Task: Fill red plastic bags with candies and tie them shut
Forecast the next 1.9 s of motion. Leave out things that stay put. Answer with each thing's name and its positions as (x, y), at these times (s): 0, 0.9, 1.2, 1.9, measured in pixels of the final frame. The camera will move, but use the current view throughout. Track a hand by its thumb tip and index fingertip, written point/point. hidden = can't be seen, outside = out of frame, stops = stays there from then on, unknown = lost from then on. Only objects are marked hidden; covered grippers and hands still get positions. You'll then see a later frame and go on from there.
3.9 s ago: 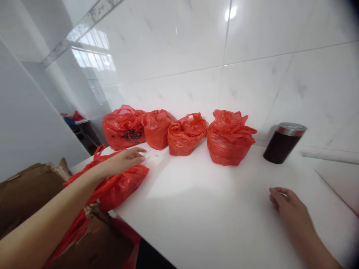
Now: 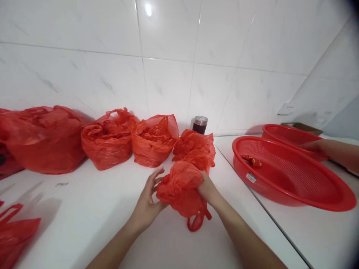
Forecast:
empty red plastic bag with handles: (183, 191) (165, 200) (160, 187) (182, 178)
left hand: (171, 195)/(166, 172) (151, 177)/(148, 177) (141, 173)/(135, 166) (148, 185)/(156, 180)
right hand: (188, 177)/(189, 182) (182, 193)/(174, 183) (193, 184)/(181, 172) (210, 166)/(204, 158)

